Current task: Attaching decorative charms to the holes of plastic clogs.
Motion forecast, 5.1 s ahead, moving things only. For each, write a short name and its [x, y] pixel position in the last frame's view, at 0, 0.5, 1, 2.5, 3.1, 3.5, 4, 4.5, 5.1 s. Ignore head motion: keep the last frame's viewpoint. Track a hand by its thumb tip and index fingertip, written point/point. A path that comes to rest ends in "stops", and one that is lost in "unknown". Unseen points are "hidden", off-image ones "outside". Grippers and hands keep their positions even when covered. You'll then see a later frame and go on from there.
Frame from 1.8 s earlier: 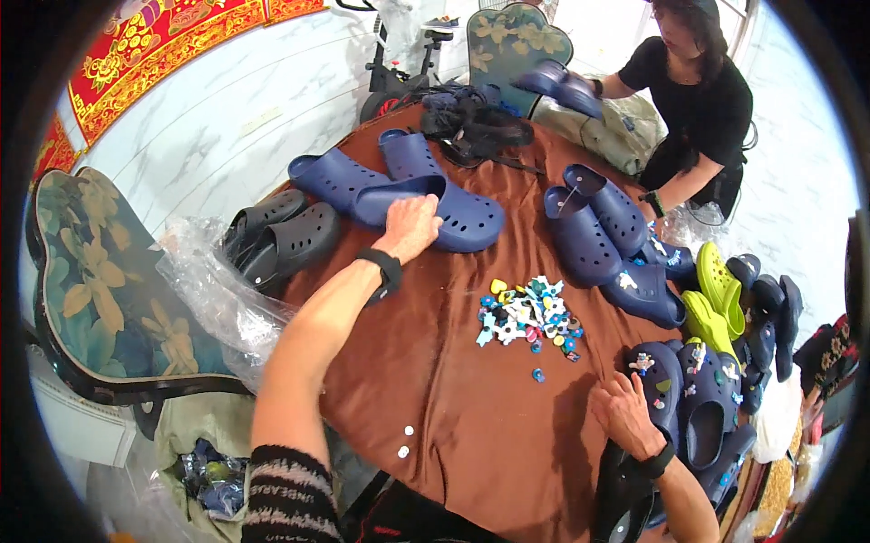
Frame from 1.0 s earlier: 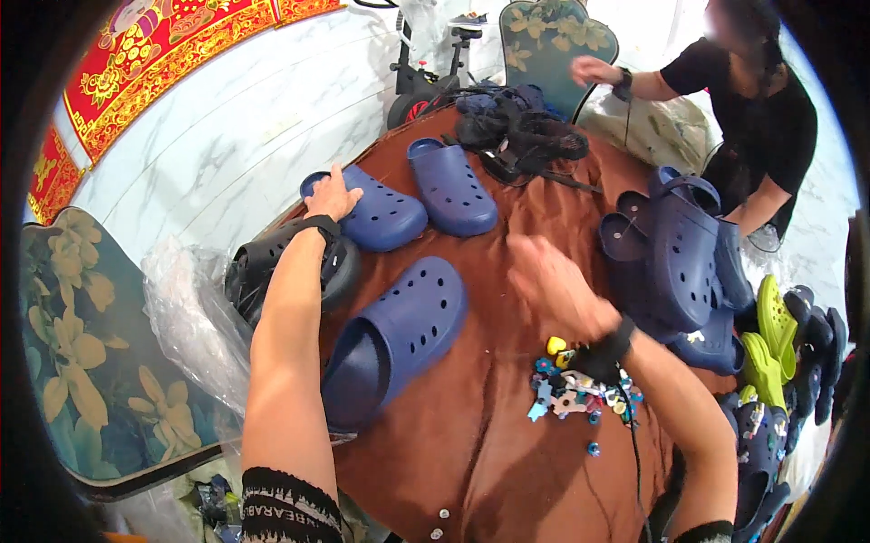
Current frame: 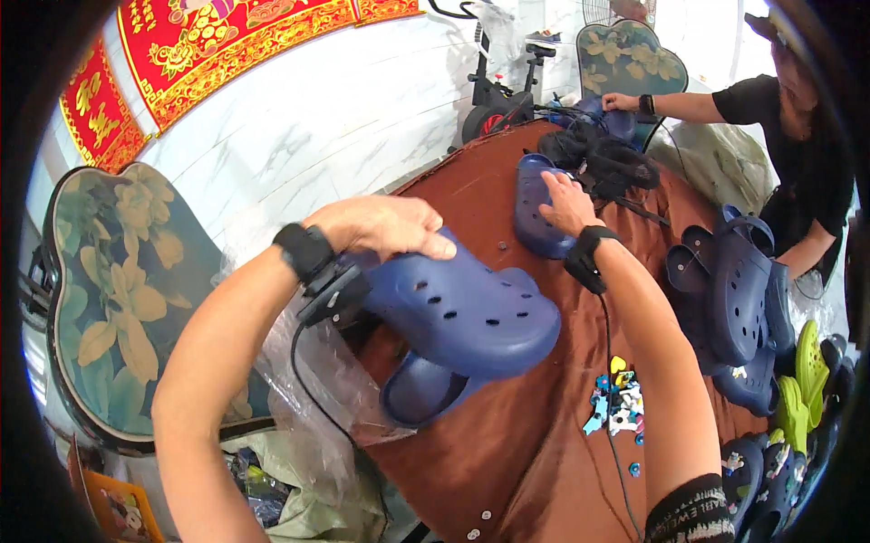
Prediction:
navy blue clog: [449, 301] [467, 278] [416, 294] stops
navy blue clog: [544, 206] [541, 202] [631, 276] outside outside outside outside outside outside
left hand: [461, 250]/[430, 255] [473, 226]/[470, 246] [407, 233]/[365, 240] [619, 400]/[622, 386] outside/[571, 513] [553, 535]/[575, 503] [533, 532]/[558, 499] [555, 521]/[575, 491] outside/[587, 529]
right hand: [547, 209]/[546, 176] [549, 197]/[550, 167] [628, 230]/[642, 232] outside outside [660, 525]/[658, 518] [649, 446]/[644, 431] [639, 404]/[655, 392] [680, 418]/[672, 418]

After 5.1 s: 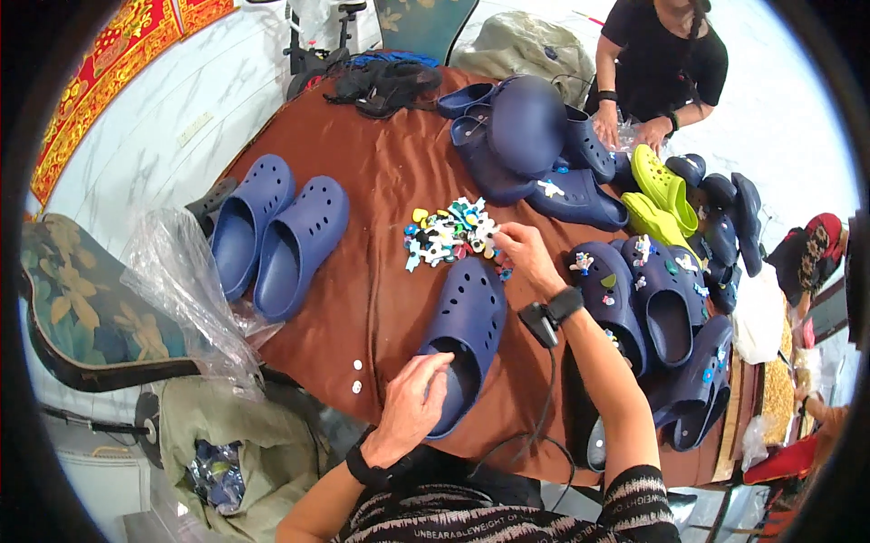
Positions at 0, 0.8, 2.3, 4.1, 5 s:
white astronaut charm: [491, 235] [481, 281] stops
left hand: [440, 373]/[437, 344] [458, 301]/[471, 297] [469, 288]/[480, 281] [469, 295]/[481, 292] [470, 301]/[481, 300]
right hand: [494, 237]/[490, 242] [492, 291]/[490, 282] [495, 289]/[482, 270] [498, 289]/[488, 278] [499, 257]/[494, 249]

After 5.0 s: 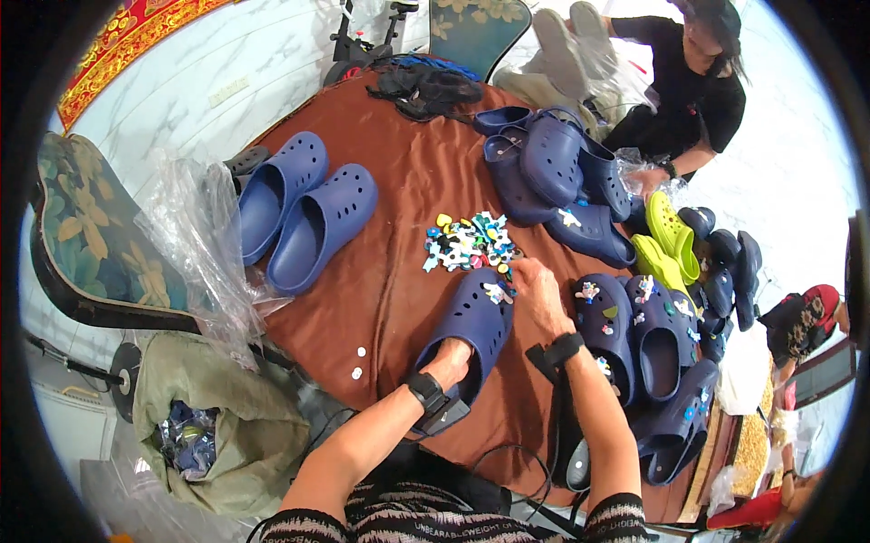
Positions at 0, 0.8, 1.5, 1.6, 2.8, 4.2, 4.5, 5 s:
left hand: [482, 309]/[491, 310] [465, 331]/[478, 341] [466, 324]/[473, 339] [466, 324]/[473, 339] [464, 328]/[477, 328] [453, 312]/[467, 311] [455, 317]/[462, 315] [456, 317]/[460, 315]
right hand: [515, 273]/[511, 264] [473, 260]/[466, 245] [518, 270]/[521, 267] [517, 268]/[519, 264] [477, 304]/[477, 295] [541, 278]/[538, 273] [527, 285]/[527, 276] [531, 284]/[530, 278]

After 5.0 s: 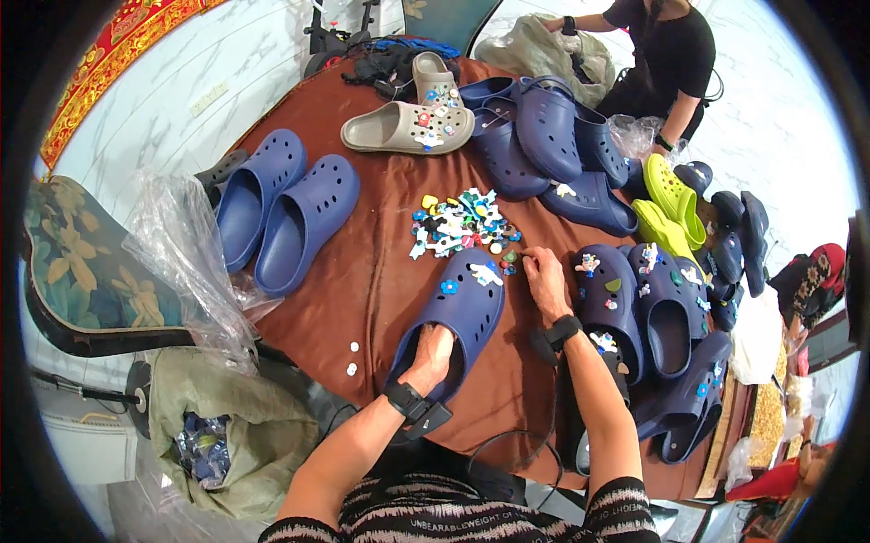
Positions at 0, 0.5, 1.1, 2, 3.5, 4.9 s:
navy blue clog: [453, 323] [448, 323] [449, 322] [449, 323] [549, 361] [606, 341]
black clog with charms: [587, 400] [587, 400] [587, 400] [587, 400] [626, 394] [670, 372]
white astronaut charm: [484, 274] [483, 274] [483, 274] [480, 272] [567, 298] [626, 284]
blue flower charm: [449, 286] [446, 285] [447, 285] [442, 283] [531, 318] [593, 307]
small pink and blue charm: [522, 254] [487, 314] [484, 317] [484, 316] [582, 340] [636, 331]
left hand: [448, 302]/[454, 298] [456, 305]/[463, 297] [459, 307]/[464, 298] [446, 314]/[458, 305] [562, 363]/[563, 358] [622, 377]/[611, 376]
right hand: [526, 260]/[525, 254] [493, 321]/[495, 312] [489, 333]/[487, 319] [490, 343]/[498, 318] [609, 425]/[627, 390] [651, 412]/[676, 396]

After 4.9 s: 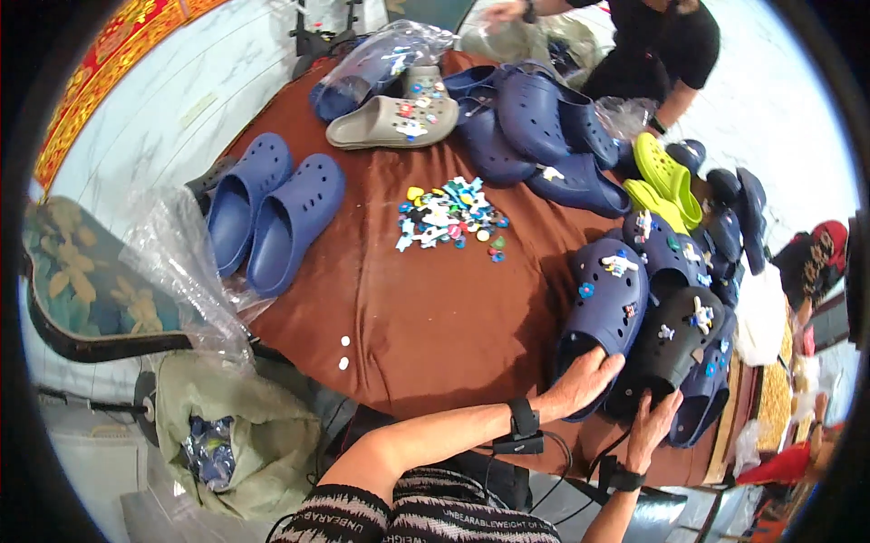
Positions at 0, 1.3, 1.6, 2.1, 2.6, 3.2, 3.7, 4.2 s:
navy blue clog: [295, 223] [287, 219] [294, 218] [357, 238] [425, 310] [414, 312] stops
navy blue clog: [601, 323] [571, 316] stops
white astronaut charm: [618, 263] [563, 256] stops
blue flower charm: [586, 289] [543, 291] stops
small pink and blue charm: [629, 311] [589, 290] stops
left hand: [618, 359]/[607, 360] [304, 240]/[286, 223] [301, 239]/[285, 228] [374, 294]/[358, 284] [455, 333]/[445, 326] [436, 294]/[442, 283] [441, 303]/[443, 294] [448, 299]/[453, 289]
right hand: [652, 395]/[677, 377] [477, 359]/[473, 344] [464, 364]/[460, 349] [477, 360]/[469, 345] [483, 334]/[481, 327] [494, 243]/[494, 236] [474, 212]/[474, 195] [475, 224]/[475, 219]

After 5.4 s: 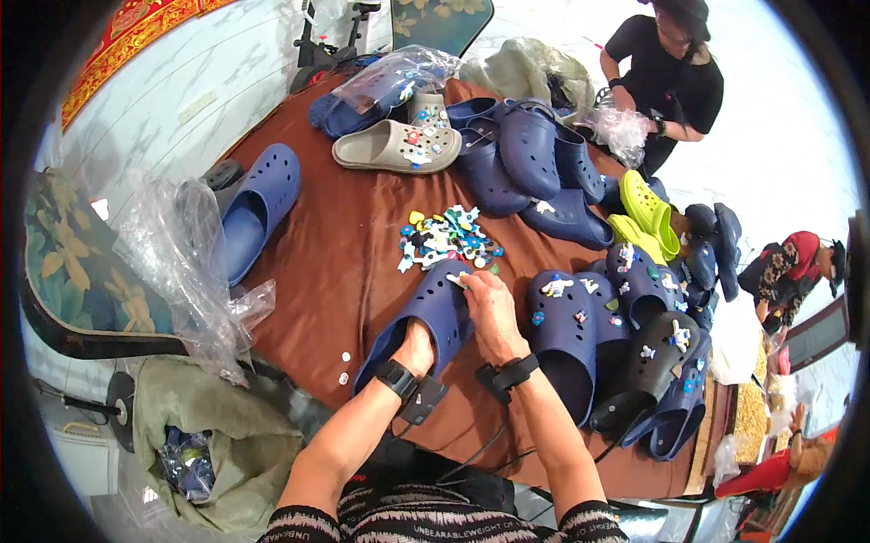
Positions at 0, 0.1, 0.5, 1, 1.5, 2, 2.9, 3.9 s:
navy blue clog: [419, 326] [419, 326] [422, 325] [434, 334] stops
round pale yellow charm: hidden hidden hidden hidden hidden [452, 286] [437, 296] [432, 299]
right hand: [470, 291]/[466, 280] [470, 295]/[464, 284] [469, 304]/[460, 286] [483, 266]/[487, 263] [482, 260]/[488, 259] [459, 283]/[454, 287] [448, 304]/[442, 300] [499, 286]/[498, 279]

